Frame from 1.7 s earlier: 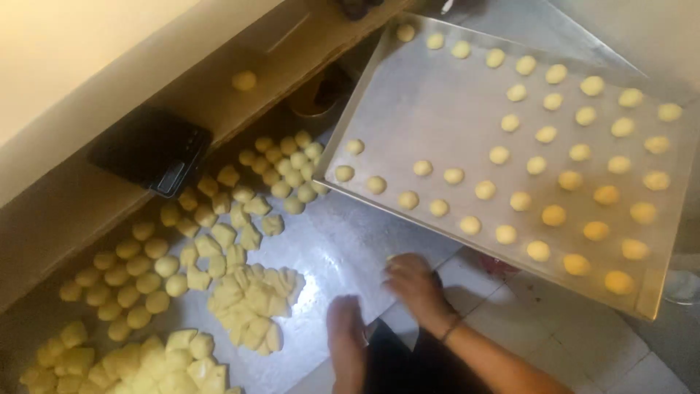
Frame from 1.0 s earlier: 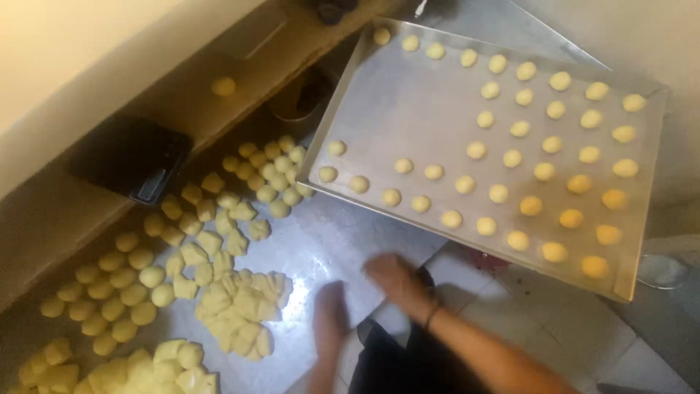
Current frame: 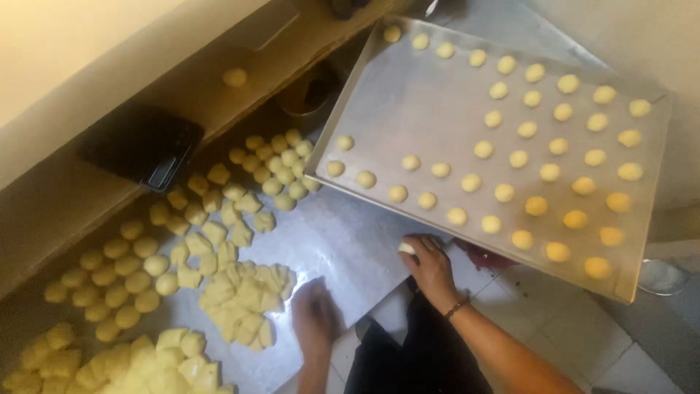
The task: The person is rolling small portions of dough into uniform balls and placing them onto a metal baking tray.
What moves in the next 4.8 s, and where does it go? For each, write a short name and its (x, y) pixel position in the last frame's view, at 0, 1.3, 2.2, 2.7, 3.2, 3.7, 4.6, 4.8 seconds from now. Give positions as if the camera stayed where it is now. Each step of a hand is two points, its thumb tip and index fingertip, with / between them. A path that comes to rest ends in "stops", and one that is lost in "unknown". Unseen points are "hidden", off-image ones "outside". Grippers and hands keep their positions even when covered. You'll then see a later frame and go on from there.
small dough ball: (407, 247) hidden hidden (400, 249) (380, 252) (378, 254) (374, 258) (369, 266)
left hand: (331, 301)/(333, 287) (337, 283)/(338, 270) (334, 280)/(338, 268) (333, 283)/(335, 271) (341, 278)/(341, 267) (339, 281)/(336, 269) (358, 280)/(336, 254) (351, 279)/(334, 254)
right hand: (391, 268)/(391, 257) (387, 263)/(385, 257) (385, 262)/(383, 254) (386, 259)/(389, 239) (374, 262)/(372, 244) (377, 261)/(379, 235) (367, 273)/(369, 237) (372, 270)/(371, 234)

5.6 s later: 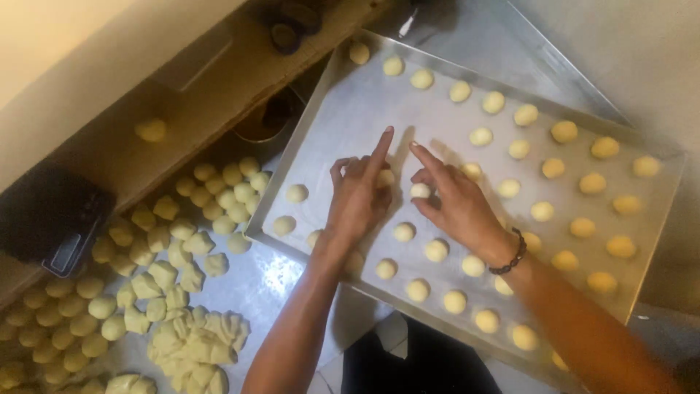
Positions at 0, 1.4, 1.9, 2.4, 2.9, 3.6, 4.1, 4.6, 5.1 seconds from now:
small dough ball: (385, 178) (396, 168) stops
small dough ball: hidden hidden (203, 319) hidden hidden hidden (361, 307) (348, 330) (365, 313)
left hand: (384, 196)/(390, 135) (170, 352)/(155, 343) (153, 356)/(125, 340) (279, 366)/(280, 346) (315, 341)/(314, 326) (312, 329)/(315, 313) (303, 325)/(307, 311) (307, 330)/(308, 316) (312, 326)/(313, 315)
right hand: (416, 206)/(414, 148) (251, 303)/(246, 293) (214, 325)/(201, 305) (368, 302)/(363, 291) (368, 313)/(365, 305) (359, 319)/(354, 312) (354, 321)/(350, 311) (355, 331)/(350, 318) (356, 327)/(355, 322)

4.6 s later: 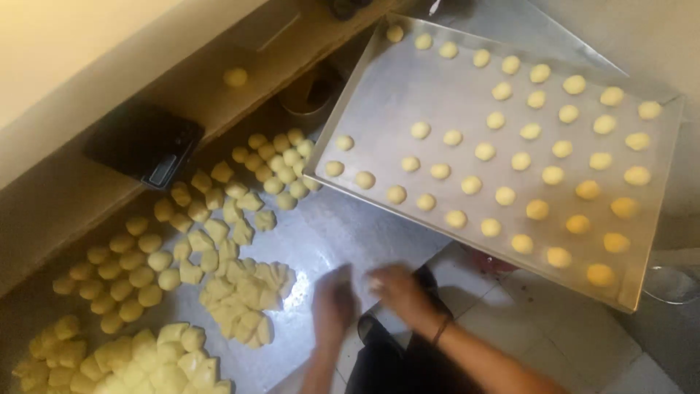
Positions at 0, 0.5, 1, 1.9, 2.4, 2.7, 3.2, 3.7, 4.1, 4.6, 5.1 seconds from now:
small dough ball: (375, 283) (391, 267) (407, 251) (395, 251) (391, 254) (388, 255) (388, 253) (388, 250) (385, 253) (382, 257) (405, 232)
left hand: (336, 286)/(337, 274) (340, 284)/(342, 273) (336, 281)/(337, 271) (342, 281)/(338, 269) (347, 276)/(347, 264) (343, 282)/(343, 268) (348, 278)/(350, 267) (340, 278)/(339, 266) (347, 276)/(347, 265) (359, 279)/(336, 255) (353, 272)/(329, 250)
right hand: (382, 286)/(378, 272) (383, 279)/(383, 273) (393, 265)/(394, 253) (385, 264)/(385, 249) (381, 269)/(378, 262) (383, 267)/(382, 250) (371, 268)/(367, 253) (379, 261)/(381, 235) (372, 266)/(370, 249) (374, 273)/(378, 235) (410, 236)/(415, 197)

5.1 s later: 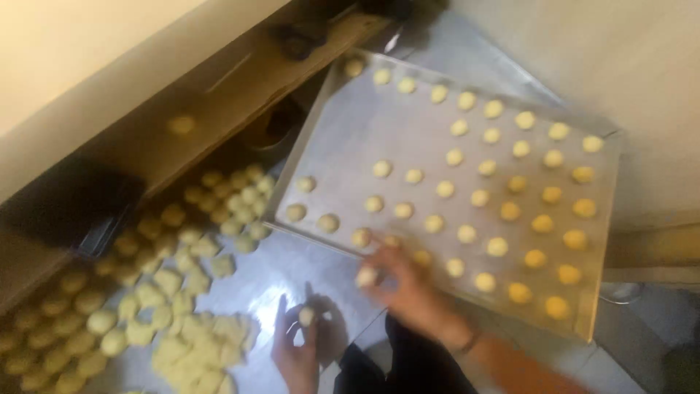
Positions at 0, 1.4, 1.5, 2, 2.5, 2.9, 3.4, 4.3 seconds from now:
small dough ball: (306, 316) (415, 133) stops
small cut dough piece: hidden hidden hidden hidden (180, 371) (267, 381) hidden hidden
small cut dough piece: hidden hidden hidden (241, 340) (244, 348) (369, 282) (362, 288) (350, 298)
left hand: (318, 316)/(291, 294) (302, 249)/(271, 238) (308, 283)/(293, 277) (212, 353)/(190, 342) (194, 372)/(176, 355) (257, 377)/(249, 360) (312, 363)/(307, 348) (302, 360)/(300, 346)
right hand: (371, 280)/(373, 240) (393, 171)/(378, 127) (360, 205)/(341, 167) (253, 335)/(236, 318) (261, 349)/(247, 321) (371, 285)/(370, 264) (355, 299)/(358, 298) (353, 320)/(350, 311)

